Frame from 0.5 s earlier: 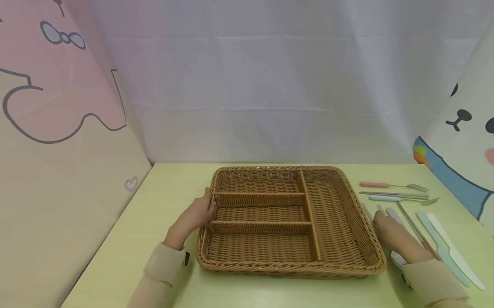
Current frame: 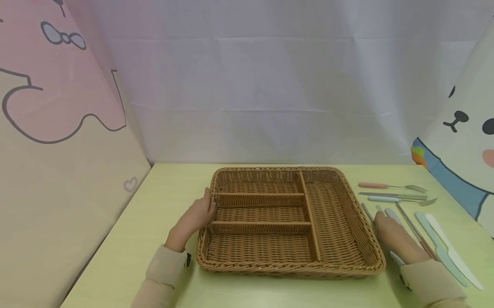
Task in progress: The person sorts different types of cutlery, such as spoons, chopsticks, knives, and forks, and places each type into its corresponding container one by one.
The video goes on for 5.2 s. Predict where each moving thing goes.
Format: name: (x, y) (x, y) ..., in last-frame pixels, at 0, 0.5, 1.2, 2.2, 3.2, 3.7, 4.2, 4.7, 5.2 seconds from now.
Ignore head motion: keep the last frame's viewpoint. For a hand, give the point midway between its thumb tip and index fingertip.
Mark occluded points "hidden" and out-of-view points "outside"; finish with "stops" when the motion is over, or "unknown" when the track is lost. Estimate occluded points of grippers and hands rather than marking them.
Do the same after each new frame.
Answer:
long metal spoon: (377, 232) (383, 230) (374, 199) hidden hidden (341, 224) stops
right hand: (374, 225) (381, 225) (374, 199) (339, 195) (334, 212) (331, 207) (330, 211) (327, 207) (331, 204)

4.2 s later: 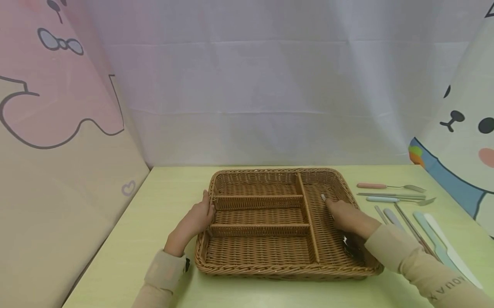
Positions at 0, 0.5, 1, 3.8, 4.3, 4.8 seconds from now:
long metal spoon: (385, 221) (385, 221) (385, 221) hidden (390, 219) (383, 211)

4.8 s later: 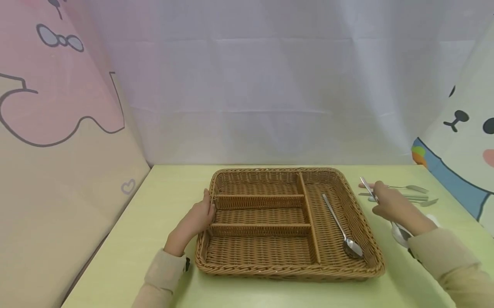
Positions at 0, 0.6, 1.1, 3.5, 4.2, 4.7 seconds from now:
long metal spoon: (385, 211) (360, 205) (342, 210) hidden (336, 232) (336, 232)
right hand: (375, 203) (351, 193) (333, 196) unknown

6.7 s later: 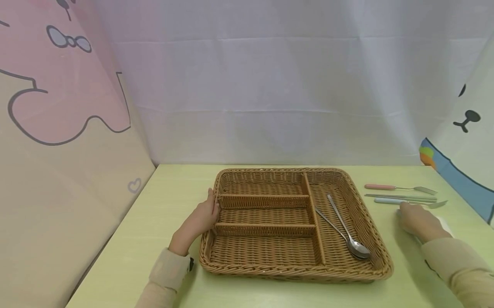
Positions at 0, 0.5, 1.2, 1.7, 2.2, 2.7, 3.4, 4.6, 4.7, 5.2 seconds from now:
pale blue-gray plastic knife: hidden hidden (403, 213) (383, 206) (362, 206) hidden hidden (283, 238) (282, 238) (279, 242)

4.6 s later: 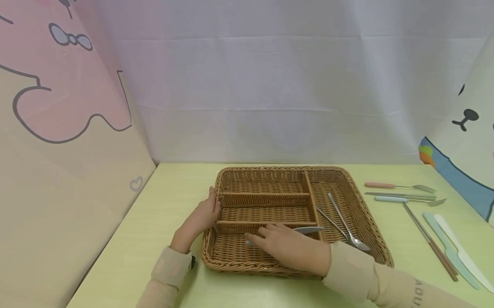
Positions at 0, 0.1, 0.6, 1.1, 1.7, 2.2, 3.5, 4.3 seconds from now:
right hand: (257, 243) (256, 244) (265, 256) (271, 258) (272, 255) (272, 247) (317, 202) (371, 203)

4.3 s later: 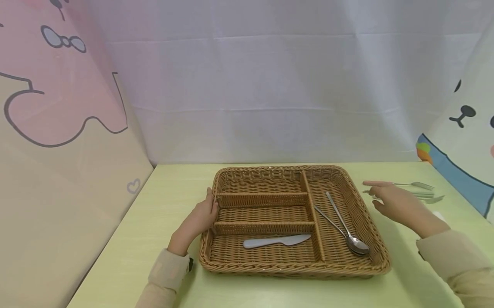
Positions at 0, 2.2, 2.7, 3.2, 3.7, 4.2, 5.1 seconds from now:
metal chopstick with brown handle: hidden hidden hidden hidden (400, 211) (377, 201) (336, 200)

